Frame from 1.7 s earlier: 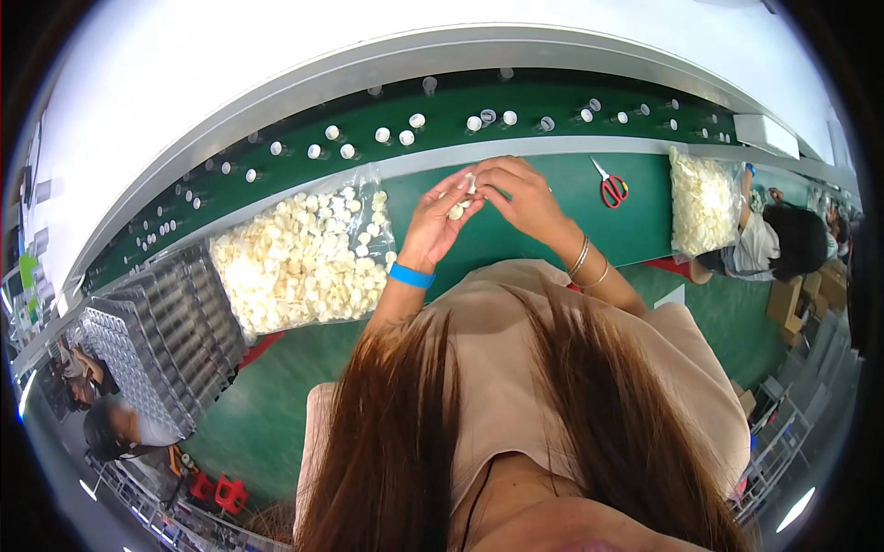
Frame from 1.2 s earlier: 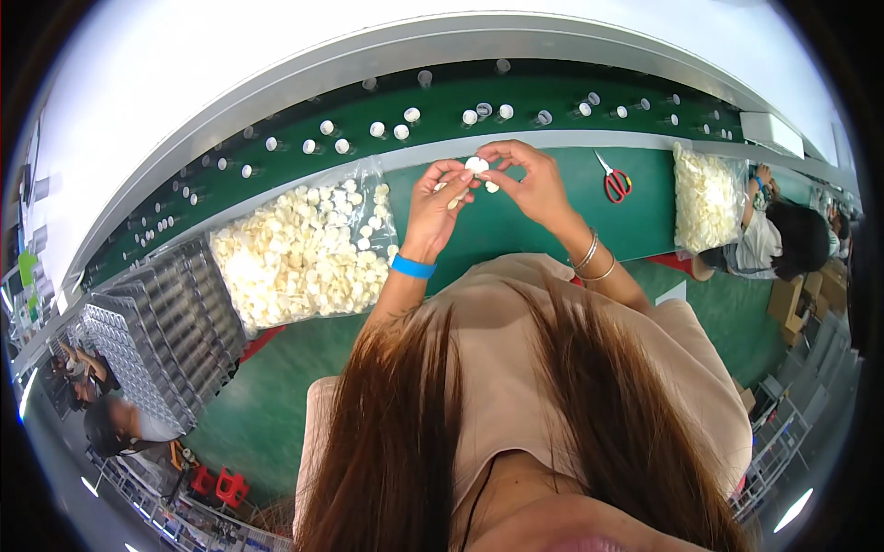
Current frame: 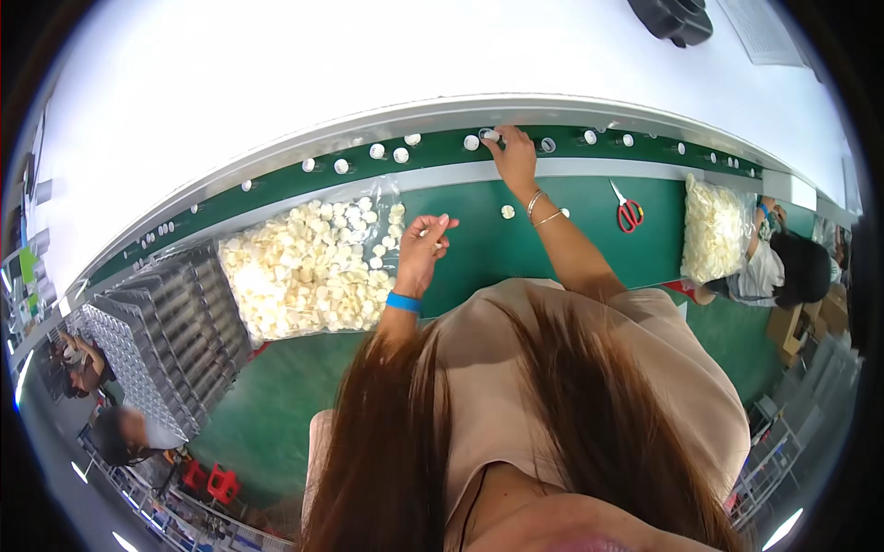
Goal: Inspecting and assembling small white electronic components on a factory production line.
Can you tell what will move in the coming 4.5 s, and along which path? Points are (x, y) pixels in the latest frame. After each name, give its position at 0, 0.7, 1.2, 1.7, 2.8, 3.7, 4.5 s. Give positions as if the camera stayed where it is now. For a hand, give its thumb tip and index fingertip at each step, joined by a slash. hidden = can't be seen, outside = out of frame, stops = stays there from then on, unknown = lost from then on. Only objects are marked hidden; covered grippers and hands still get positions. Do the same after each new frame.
handful of white discs: (434, 243) (430, 242) (427, 234) (463, 263) (458, 286) (425, 248) (461, 223)
small clear vial: (486, 137) hidden hidden (491, 242) (491, 277) (500, 138) (490, 145)
white disc component: (492, 135) hidden hidden (510, 244) (510, 289) (504, 133) (492, 143)
left hand: (444, 217)/(441, 225) (443, 221)/(441, 228) (433, 208)/(438, 207) (464, 241)/(481, 201) (462, 273)/(475, 218) (409, 219)/(430, 214) (441, 201)/(464, 179)
right hand: (486, 142)/(497, 132) (467, 136)/(483, 135) (470, 138)/(472, 128) (511, 252)/(508, 229) (502, 268)/(506, 256) (500, 142)/(498, 138) (474, 217)/(467, 198)

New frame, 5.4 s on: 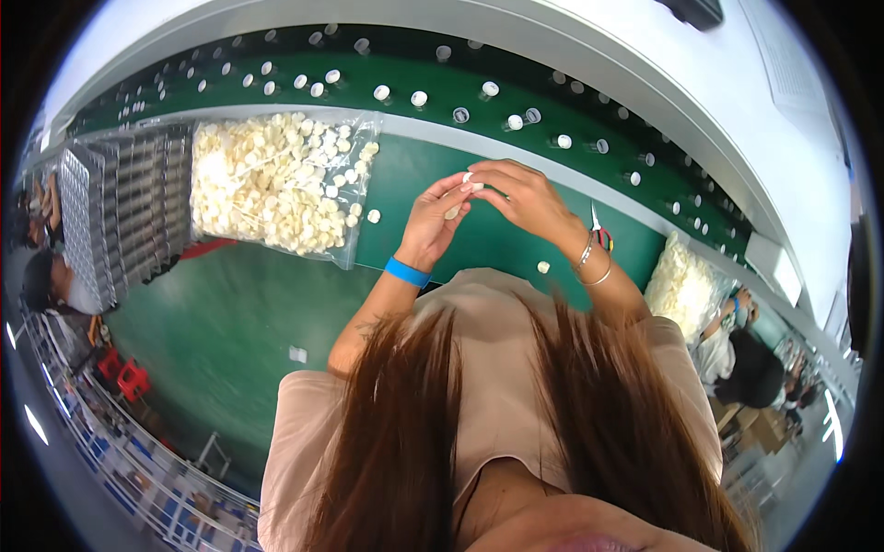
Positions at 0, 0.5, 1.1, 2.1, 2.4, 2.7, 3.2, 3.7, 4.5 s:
handful of white discs: (452, 211) (431, 243) (434, 236) (430, 201) (458, 215) (467, 231) (471, 222) (443, 235) (450, 226)
white disc component: (472, 181) (455, 112) (443, 111) (422, 105) stops
white disc component: hidden hidden hidden hidden (481, 201) (491, 214) (500, 164) (481, 95) (469, 92)
left hand: (463, 186)/(465, 175) (431, 220)/(434, 213) (435, 214)/(437, 207) (400, 180)/(435, 165) (445, 184)/(468, 171) (468, 206)/(478, 194) (469, 196)/(488, 195) (437, 210)/(454, 206) (445, 200)/(462, 197)
right hand: (480, 194)/(478, 179) (461, 119)/(455, 99) (449, 122)/(446, 117) (450, 139)/(441, 125) (482, 195)/(468, 183) (496, 215)/(484, 196) (499, 168)/(496, 152) (487, 104)/(482, 90) (469, 99)/(465, 100)

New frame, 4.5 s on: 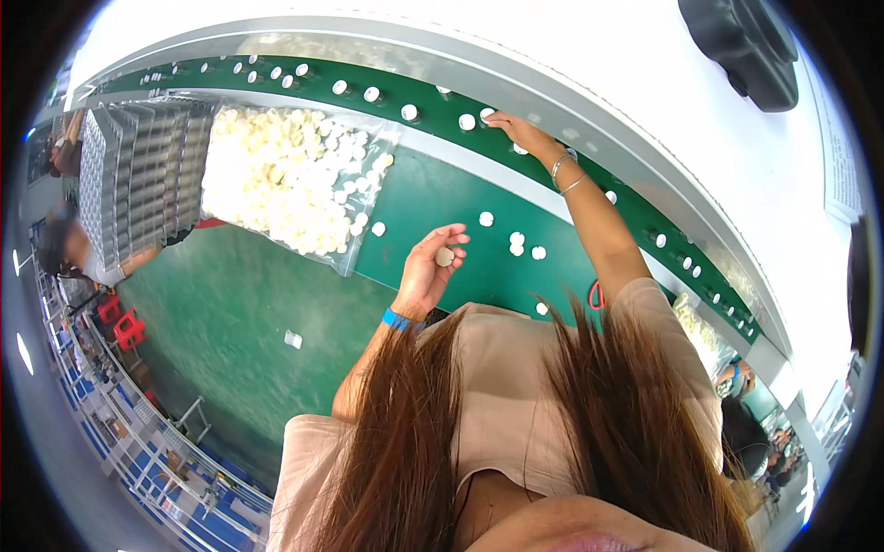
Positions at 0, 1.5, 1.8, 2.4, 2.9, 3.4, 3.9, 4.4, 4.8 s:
white disc component: (488, 116) (452, 124) stops
white disc component: hidden (466, 281) (476, 265) (534, 168) (501, 144) (521, 123) (502, 118) (490, 111) (482, 114)
left hand: (443, 230)/(462, 229) (456, 254)/(467, 239) (466, 250)/(467, 238) (461, 246)/(472, 237) (456, 245)/(465, 239) (446, 247)/(455, 241) (442, 246)/(451, 242) (432, 247)/(441, 242) (418, 247)/(426, 242)
right hand: (489, 123)/(485, 122) (476, 268)/(468, 263) (482, 266)/(479, 253) (534, 170)/(535, 150) (499, 148)/(501, 124) (523, 131)/(527, 112) (501, 124)/(509, 113) (487, 122)/(492, 116) (482, 125)/(486, 118)

